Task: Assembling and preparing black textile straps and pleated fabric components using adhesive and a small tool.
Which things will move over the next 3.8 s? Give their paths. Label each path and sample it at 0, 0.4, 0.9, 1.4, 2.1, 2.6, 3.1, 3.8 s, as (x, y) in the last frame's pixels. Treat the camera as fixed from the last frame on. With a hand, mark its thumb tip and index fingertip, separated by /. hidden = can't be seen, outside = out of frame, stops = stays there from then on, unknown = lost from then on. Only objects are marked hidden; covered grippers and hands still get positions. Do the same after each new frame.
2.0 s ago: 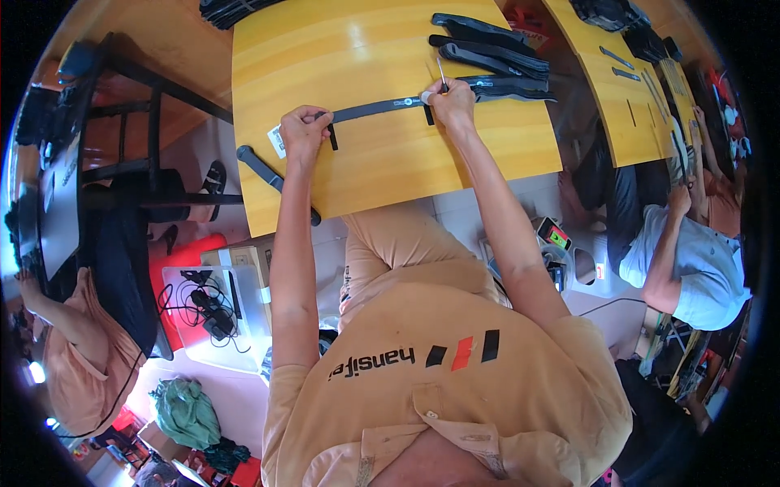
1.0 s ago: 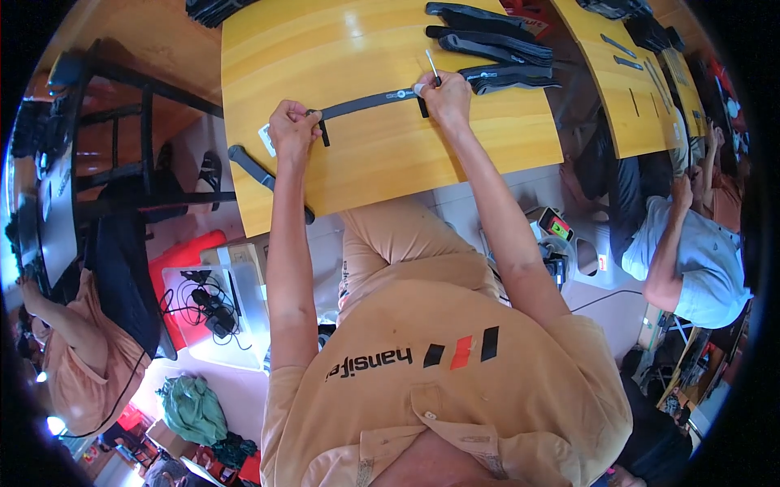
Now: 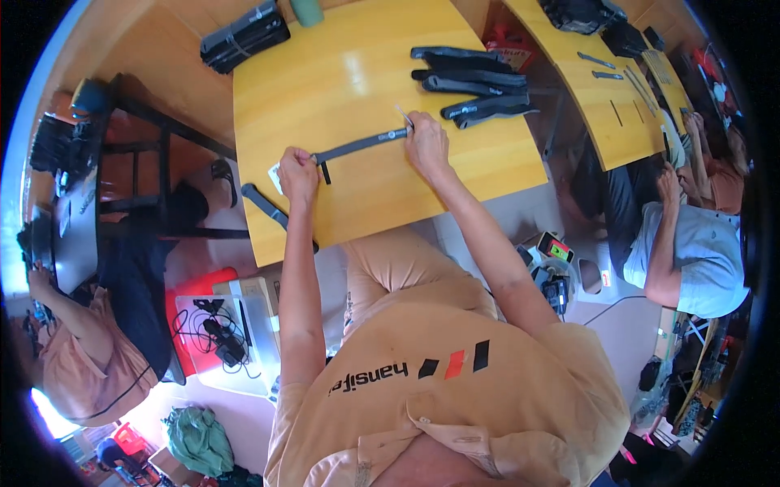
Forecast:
stack of black straps: (275, 214) (275, 214) (275, 214) (279, 213) (309, 195) (272, 218) (288, 212) (292, 207)
small orange-handled screwdriver tool: (408, 125) (531, 106) (497, 104) (491, 126) (398, 240) (402, 244) (399, 242) (399, 250)
left hand: (311, 158)/(307, 158) (304, 156)/(301, 155) (256, 217)/(251, 216) (291, 209)/(272, 220) (334, 216)/(344, 217) (308, 225)/(317, 215) (321, 218)/(328, 209) (342, 219)/(341, 207)
right hand: (415, 128)/(414, 127) (512, 119)/(519, 100) (491, 107)/(483, 88) (483, 126)/(477, 111) (367, 238)/(357, 217) (396, 235)/(374, 224) (400, 244)/(372, 224) (405, 248)/(373, 224)

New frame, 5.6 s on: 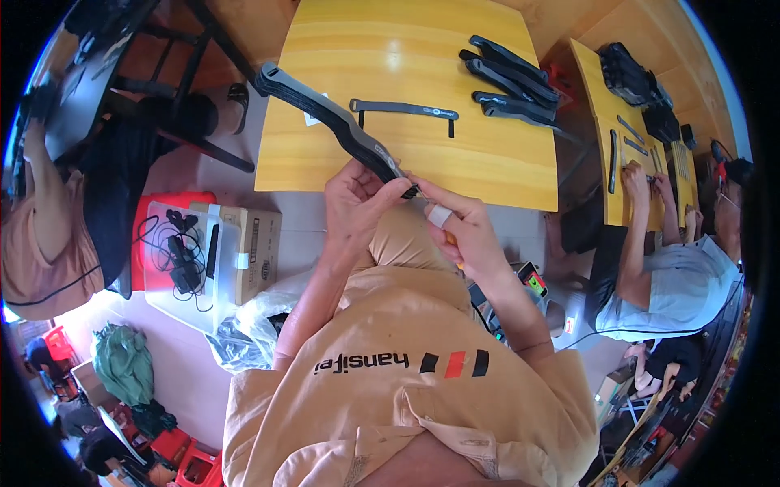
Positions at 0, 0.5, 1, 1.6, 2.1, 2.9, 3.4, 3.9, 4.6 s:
stack of black straps: (342, 125) (345, 119) (345, 124) (357, 120) (408, 159) (433, 172) (431, 178) (421, 241) (300, 141)
black strap with white logo: hidden hidden hidden hidden hidden hidden hidden (531, 179) (577, 121)
small orange-handled screwdriver tool: (439, 224) (424, 214) (435, 231) (424, 218) (437, 232) (453, 230) (449, 226) (590, 183) (610, 155)
left hand: (404, 180)/(393, 163) (402, 187)/(390, 162) (398, 191)/(391, 166) (397, 189)/(395, 169) (408, 235)/(418, 212) (423, 238)/(438, 210) (417, 227)/(430, 221) (360, 291)/(384, 283) (302, 167)/(299, 158)
right hand: (435, 217)/(416, 178) (424, 207)/(407, 176) (420, 212)/(403, 183) (418, 212)/(410, 180) (417, 243)/(418, 237) (445, 235)/(448, 250) (421, 228)/(422, 235) (599, 141)/(587, 140) (615, 154)/(614, 133)

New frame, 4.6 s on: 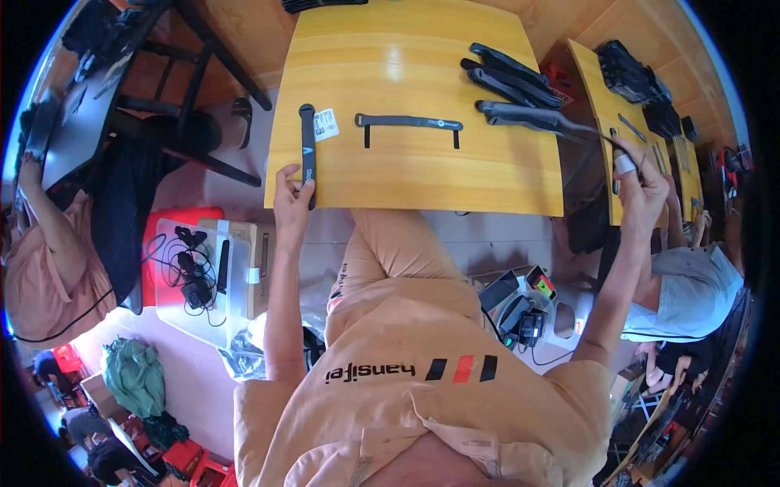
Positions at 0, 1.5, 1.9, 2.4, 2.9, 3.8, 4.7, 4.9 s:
black strap with white logo: (583, 128) (416, 160) (412, 132) stops
small orange-handled screwdriver tool: (615, 161) (501, 181) (493, 144) (487, 141) (487, 142) (485, 143) (481, 139) (478, 137)
left hand: (312, 182)/(308, 173) (373, 157)/(375, 154) (362, 132)/(359, 133) (361, 131)/(357, 130) stops
right hand: (621, 159)/(619, 139) (478, 170)/(474, 172) (467, 138)/(468, 135) stops

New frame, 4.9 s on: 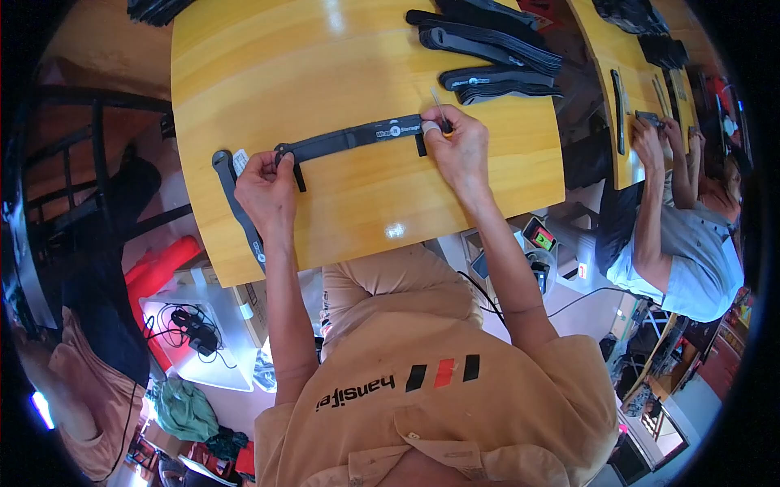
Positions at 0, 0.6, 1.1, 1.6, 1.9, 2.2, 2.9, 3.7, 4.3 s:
small orange-handled screwdriver tool: (445, 123) (435, 120) (431, 109) (449, 103) (447, 104) (437, 118) (422, 120) (459, 139) (454, 140)
left hand: (286, 155)/(282, 158) (289, 152)/(273, 152) (284, 146)/(272, 144) (382, 153)/(367, 117) (407, 166)/(388, 117) (412, 170)/(389, 118) (345, 174)/(306, 130) outside/(402, 448) (204, 466)/(227, 443)
right hand: (430, 121)/(429, 116) (428, 119)/(427, 115) (425, 112)/(423, 109) (428, 102)/(423, 102) (428, 104)/(422, 102) (428, 115)/(420, 101) (421, 134)/(413, 118) (469, 149)/(466, 131) (457, 149)/(454, 132)

